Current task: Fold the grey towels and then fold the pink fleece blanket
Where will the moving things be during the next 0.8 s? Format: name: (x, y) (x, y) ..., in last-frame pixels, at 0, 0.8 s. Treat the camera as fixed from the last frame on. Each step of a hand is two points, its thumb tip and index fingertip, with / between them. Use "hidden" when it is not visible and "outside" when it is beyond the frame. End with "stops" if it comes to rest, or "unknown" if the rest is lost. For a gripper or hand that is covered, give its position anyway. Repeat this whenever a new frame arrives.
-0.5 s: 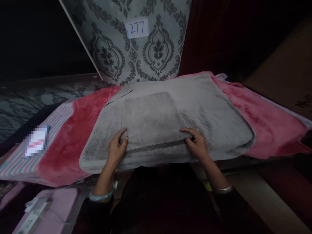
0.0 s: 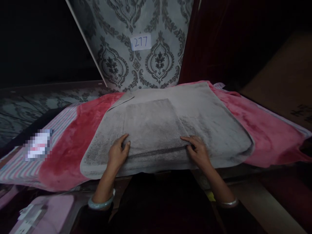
left hand: (128, 141)/(127, 134) (161, 139)/(160, 129)

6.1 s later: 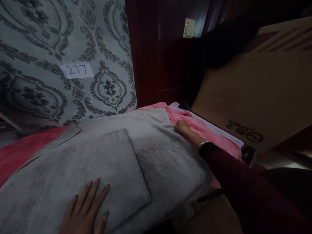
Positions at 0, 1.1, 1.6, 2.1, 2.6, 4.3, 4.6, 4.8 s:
small folded grey towel: (95, 181) (95, 181) (97, 193) (91, 196) (72, 223) (96, 230) (92, 208) (164, 233)
large grey towel: (149, 153) (134, 189) stops
left hand: (102, 212)/(108, 187) (84, 232)/(82, 201) outside/(57, 212) outside/(50, 218) outside unknown
right hand: (176, 122)/(175, 123) (131, 186)/(130, 168) (135, 200)/(134, 191) (99, 219)/(107, 206) outside/(109, 226) (135, 177)/(137, 167) (143, 184)/(141, 170) outside/(247, 180)

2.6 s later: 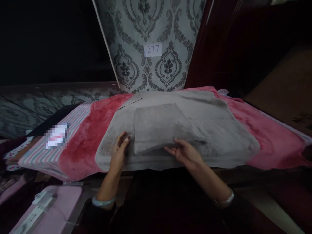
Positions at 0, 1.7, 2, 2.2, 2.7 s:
small folded grey towel: (161, 128) (163, 142) (172, 124) (228, 128) hidden
right hand: (172, 141)/(176, 138) (189, 124)/(187, 122) (202, 122)/(197, 118) outside/(303, 122) unknown

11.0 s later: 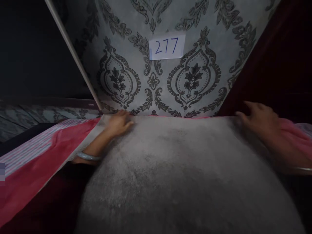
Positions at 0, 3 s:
large grey towel: (183, 172) outside
left hand: (139, 127)/(139, 118) outside

